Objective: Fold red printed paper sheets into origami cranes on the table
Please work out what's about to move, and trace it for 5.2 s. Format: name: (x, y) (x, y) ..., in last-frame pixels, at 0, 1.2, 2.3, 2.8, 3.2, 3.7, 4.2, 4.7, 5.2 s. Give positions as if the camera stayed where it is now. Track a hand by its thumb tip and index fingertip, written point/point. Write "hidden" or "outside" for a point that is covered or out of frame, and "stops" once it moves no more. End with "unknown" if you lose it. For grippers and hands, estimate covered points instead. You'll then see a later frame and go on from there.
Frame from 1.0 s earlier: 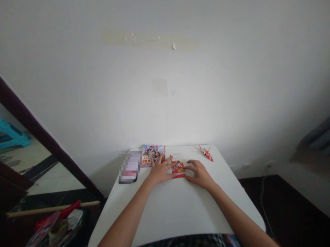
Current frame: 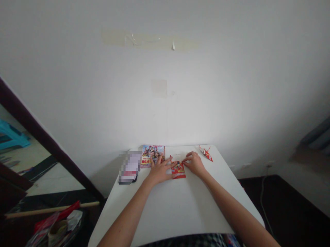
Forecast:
right hand: (184, 162)/(183, 161) (182, 154)/(181, 153) (185, 170)/(183, 161) (184, 165)/(183, 163) (185, 171)/(183, 162) (185, 178)/(183, 164) (186, 177)/(182, 166) (183, 178)/(182, 164) (184, 175)/(182, 173)

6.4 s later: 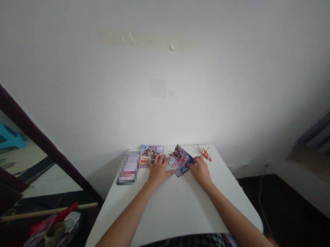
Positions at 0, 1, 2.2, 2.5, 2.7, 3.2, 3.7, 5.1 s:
left hand: (174, 171)/(170, 157) (171, 171)/(176, 164) (173, 169)/(173, 168) (172, 167)/(171, 160) (171, 166)/(170, 154) (172, 167)/(174, 163) (173, 167)/(174, 162) (174, 165)/(175, 160)
right hand: (192, 165)/(192, 165) (186, 171)/(182, 165) (188, 171)/(185, 170) (188, 166)/(186, 163) (188, 164)/(186, 161) (189, 163)/(185, 158) (186, 166)/(185, 164) (186, 165)/(185, 163)

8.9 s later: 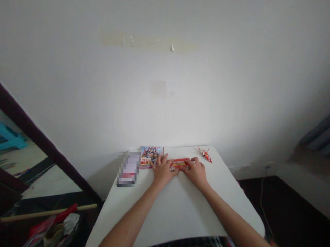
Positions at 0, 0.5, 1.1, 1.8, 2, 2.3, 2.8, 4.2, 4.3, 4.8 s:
left hand: (179, 169)/(174, 161) (173, 169)/(173, 160) (169, 169)/(171, 162) (169, 169)/(171, 161) (170, 169)/(171, 162) (172, 173)/(171, 165) (179, 177)/(180, 166) stops
right hand: (183, 168)/(185, 162) (187, 167)/(185, 162) (187, 167)/(185, 162) (192, 168)/(186, 162) (192, 167)/(187, 162) (192, 165)/(189, 163) (188, 166)/(186, 158) (186, 169)/(184, 169) stops

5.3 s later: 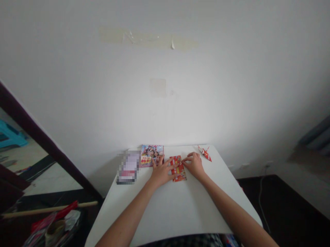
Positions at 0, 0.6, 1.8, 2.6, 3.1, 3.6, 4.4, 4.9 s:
right hand: (183, 162)/(182, 161) (181, 156)/(181, 156) (182, 158)/(180, 156) (185, 169)/(183, 164) (183, 164)/(182, 162) (184, 171)/(182, 166) (188, 180)/(184, 170) (188, 177)/(186, 175)

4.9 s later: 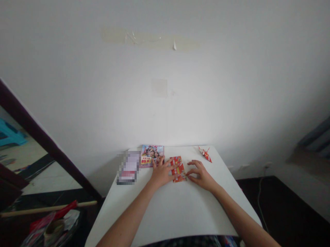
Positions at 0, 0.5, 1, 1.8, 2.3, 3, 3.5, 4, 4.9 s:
left hand: (177, 175)/(179, 165) (178, 174)/(179, 164) (177, 174)/(179, 165) (177, 174)/(179, 165) (177, 174)/(179, 165) (177, 174)/(179, 164) (177, 174)/(178, 161) (176, 171)/(175, 163) (175, 171)/(174, 161)
right hand: (189, 177)/(186, 175) (186, 171)/(184, 171) (182, 159)/(181, 159) (181, 157)/(180, 156) (184, 166)/(181, 157) (187, 178)/(183, 169) (186, 169)/(182, 160) (187, 167)/(182, 162) (187, 171)/(184, 165)

